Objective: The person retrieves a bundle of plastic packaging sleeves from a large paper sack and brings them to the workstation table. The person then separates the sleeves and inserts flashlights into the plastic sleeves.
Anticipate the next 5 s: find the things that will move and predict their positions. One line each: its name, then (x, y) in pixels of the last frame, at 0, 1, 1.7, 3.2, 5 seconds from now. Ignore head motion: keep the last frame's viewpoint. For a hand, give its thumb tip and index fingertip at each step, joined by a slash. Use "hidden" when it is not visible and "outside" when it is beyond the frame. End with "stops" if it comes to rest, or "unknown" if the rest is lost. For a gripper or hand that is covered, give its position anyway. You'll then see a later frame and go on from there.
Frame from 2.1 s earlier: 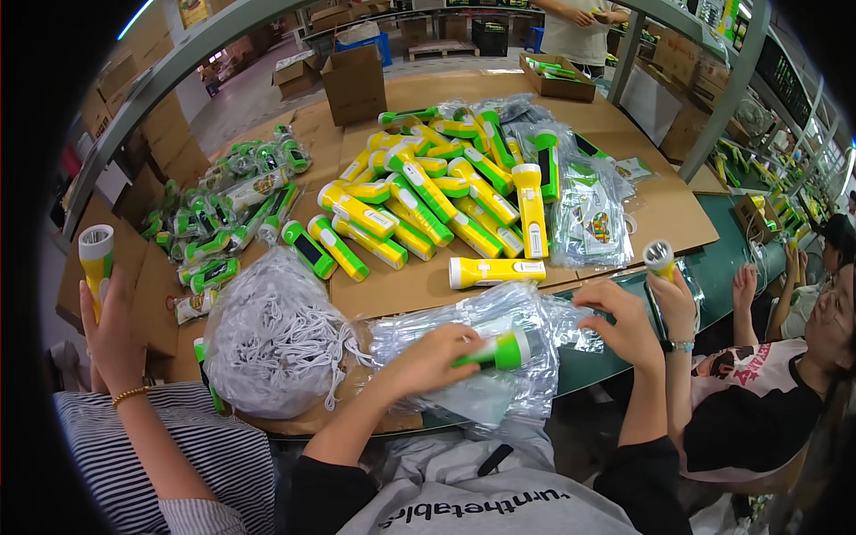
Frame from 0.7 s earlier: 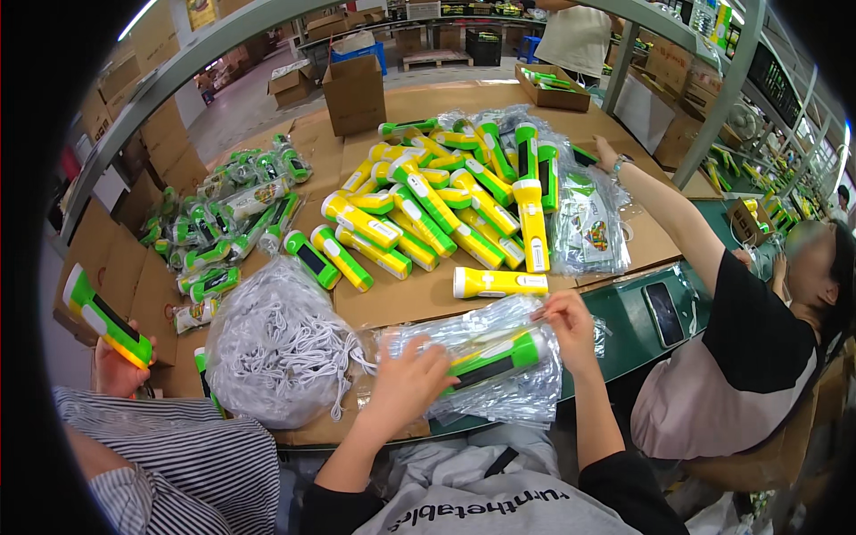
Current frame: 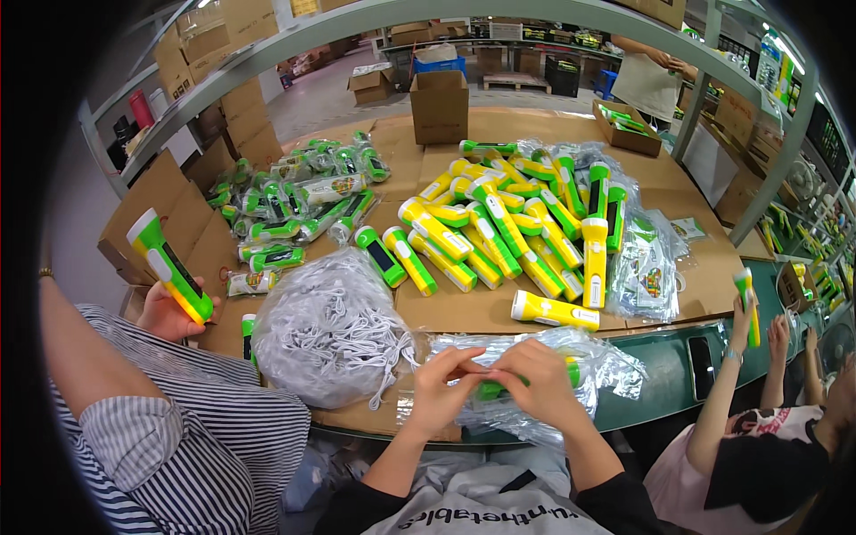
green and yellow flashlight: (555, 312) (555, 312) (555, 312) (555, 312) (558, 359)
clear printed plastic sleeve: hidden (524, 355) (606, 326) (538, 367) (531, 377)
left hand: (479, 374)/(479, 348) (508, 373)/(507, 357) (492, 377)/(494, 352) (416, 384)/(410, 374) (558, 373)/(567, 309)
right hand: (493, 376)/(503, 370) (535, 370)/(537, 351) (642, 336)/(646, 334) (593, 377)/(592, 372) (584, 396)/(578, 382)

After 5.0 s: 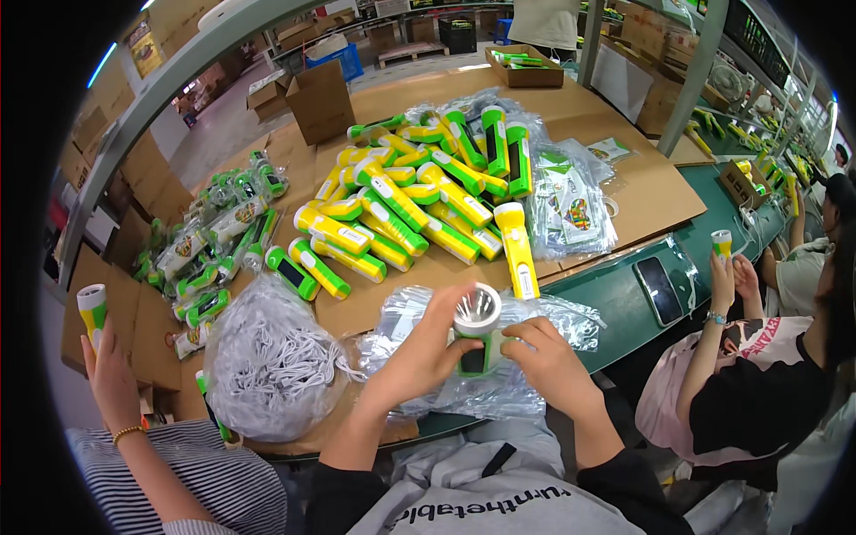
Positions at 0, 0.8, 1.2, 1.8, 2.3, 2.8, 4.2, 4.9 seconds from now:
green and yellow flashlight: (475, 334) (474, 359) (469, 364) (283, 278) hidden hidden hidden hidden
clear printed plastic sleeve: (461, 356) (474, 351) (469, 360) (286, 270) hidden hidden hidden hidden
clear printed plastic sleeve: hidden hidden hidden hidden hidden (455, 314) (457, 347) (470, 246)
left hand: (485, 346)/(468, 279) (475, 361)/(491, 338) (426, 358)/(406, 335) (214, 263)/(211, 259) (382, 312)/(384, 304) (466, 334)/(453, 305) (411, 359)/(410, 355) (352, 385)/(362, 371)
right hand: (527, 360)/(514, 349) (531, 329)/(526, 323) (464, 350)/(460, 335) (525, 322)/(525, 312) (500, 324)/(504, 307) (468, 320)/(477, 307) (428, 373)/(428, 360) (543, 281)/(538, 285)

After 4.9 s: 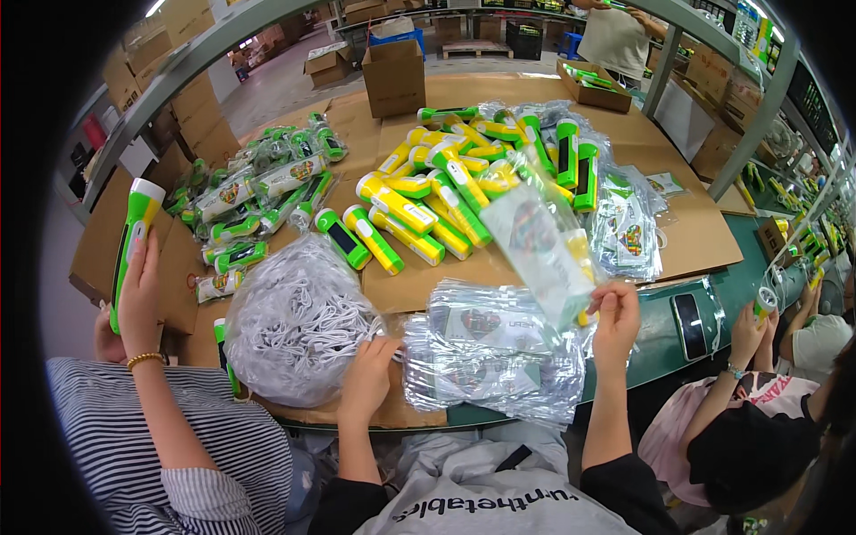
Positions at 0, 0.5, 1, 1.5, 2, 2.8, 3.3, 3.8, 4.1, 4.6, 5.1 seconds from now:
green and yellow flashlight: (579, 274) (579, 274) (579, 274) (582, 276) (574, 281) (535, 391) (549, 374) (484, 348) (206, 174) hidden hidden
clear printed plastic sleeve: (538, 247) (515, 331) (528, 342) (562, 388) (549, 373) (524, 385) (535, 373) (485, 346) (207, 172) hidden hidden
coiled white cord: (389, 348) (360, 351) hidden hidden hidden hidden hidden hidden hidden hidden hidden
left hand: (385, 361)/(398, 349) (373, 360)/(373, 353) (503, 369)/(504, 353) (593, 295)/(585, 273) (555, 298)/(510, 231) (525, 395)/(546, 370) (492, 372)/(487, 341) (405, 301)/(401, 290) (212, 209)/(203, 210) (483, 353)/(484, 332) (493, 350)/(491, 318)
right hand: (599, 294)/(594, 296) (580, 353)/(572, 346) (572, 373)/(564, 365) (606, 422)/(603, 414) (596, 405)/(591, 392) (583, 359)/(580, 355) (543, 373)/(552, 357) (587, 363)/(596, 357) (578, 361)/(581, 339) (538, 343)/(543, 322) (499, 311)/(503, 286)

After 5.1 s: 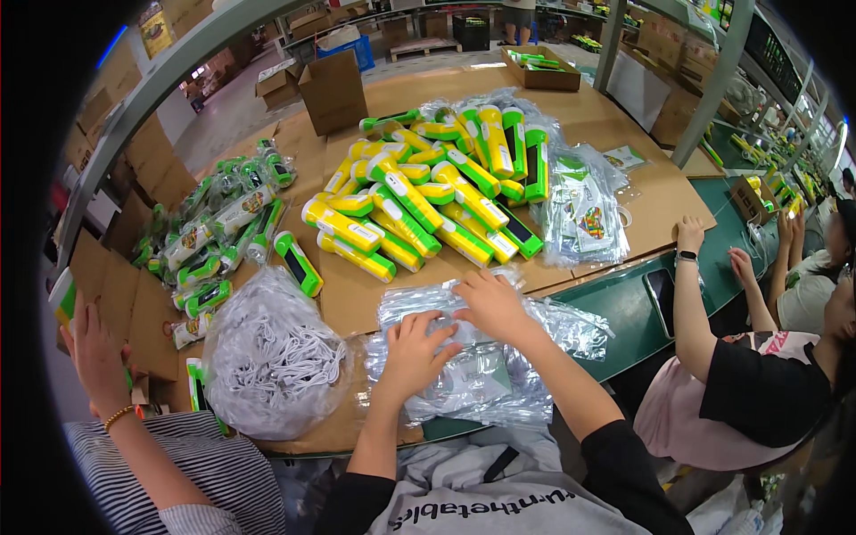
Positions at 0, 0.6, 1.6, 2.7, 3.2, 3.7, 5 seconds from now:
clear printed plastic sleeve: (448, 301) (451, 299) (482, 349) (473, 323) (442, 348) (480, 336) (497, 347)
left hand: (459, 359)/(453, 327) (460, 333)/(438, 305) (440, 368)/(440, 365) (457, 374)/(462, 361) (385, 367)/(381, 361) (338, 359)/(330, 356) (477, 352)/(487, 333)
right hand: (460, 318)/(461, 292) (465, 314)/(471, 302) (524, 347)/(526, 346) (474, 361)/(474, 356) (504, 340)/(513, 332) (546, 340)/(546, 330) (551, 360)/(551, 342)

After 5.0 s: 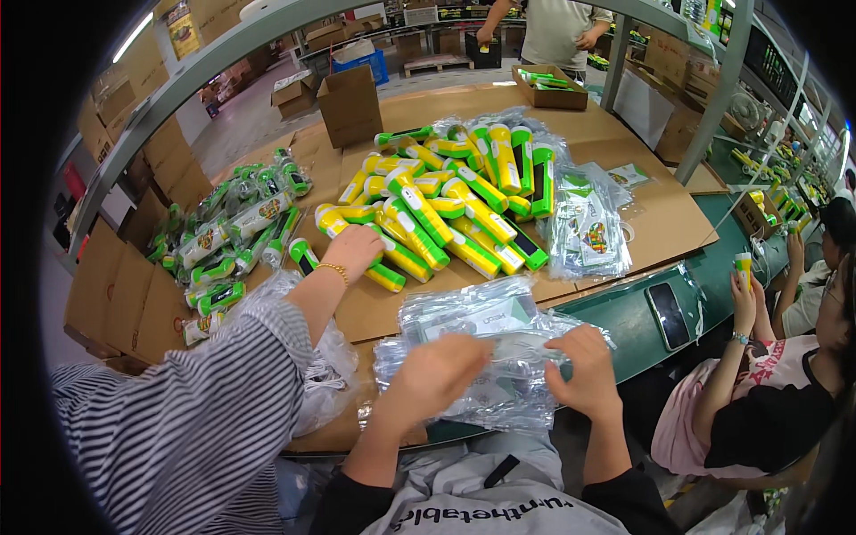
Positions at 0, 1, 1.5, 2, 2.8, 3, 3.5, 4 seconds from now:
green and yellow flashlight: (420, 207) (464, 269) (500, 350) (493, 362) (520, 364) (521, 361) (514, 367) (366, 299)
clear printed plastic sleeve: (502, 352) (503, 352) (502, 356) (495, 357) (519, 359) (521, 354) (513, 365) (361, 294)
left hand: (482, 356)/(492, 338) (481, 311)/(446, 249) (482, 379)/(493, 342) (482, 385)/(509, 351) (477, 386)/(469, 364) (471, 378)/(459, 353) (467, 381)/(455, 368) (288, 269)/(282, 266)
right hand: (553, 366)/(553, 349) (558, 357)/(559, 346) (549, 366)/(544, 349) (551, 346)/(548, 343) (586, 316)/(581, 318) (580, 324)/(579, 317) (475, 383)/(481, 376) (543, 358)/(545, 341)

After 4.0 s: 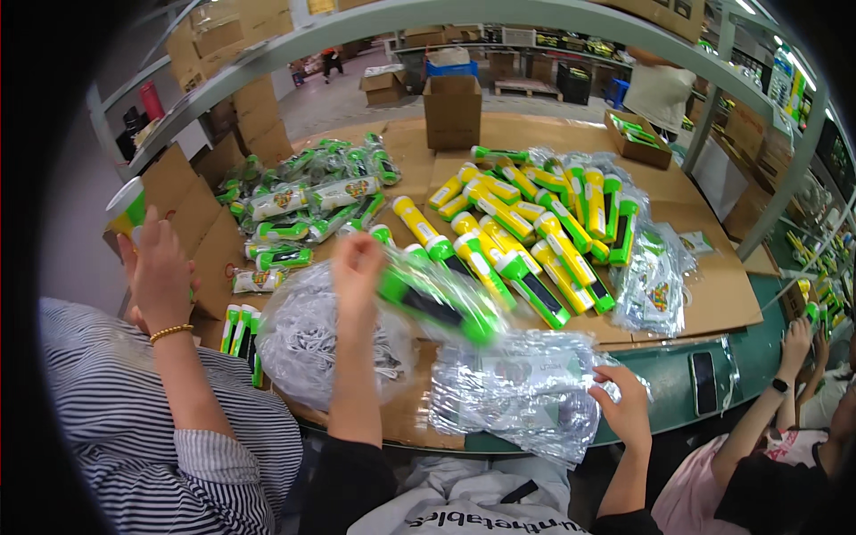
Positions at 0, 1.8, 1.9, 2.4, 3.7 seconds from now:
clear printed plastic sleeve: hidden (543, 346) (622, 296) (539, 407) (516, 415)
left hand: (370, 254)/(365, 249) (503, 382)/(495, 360) (497, 377)/(498, 360) (532, 409)/(538, 397) (514, 402)/(516, 391)
right hand: (590, 394)/(595, 380) (589, 342)/(602, 339) (637, 346)/(653, 336) (549, 409)/(549, 400) (527, 406)/(527, 401)

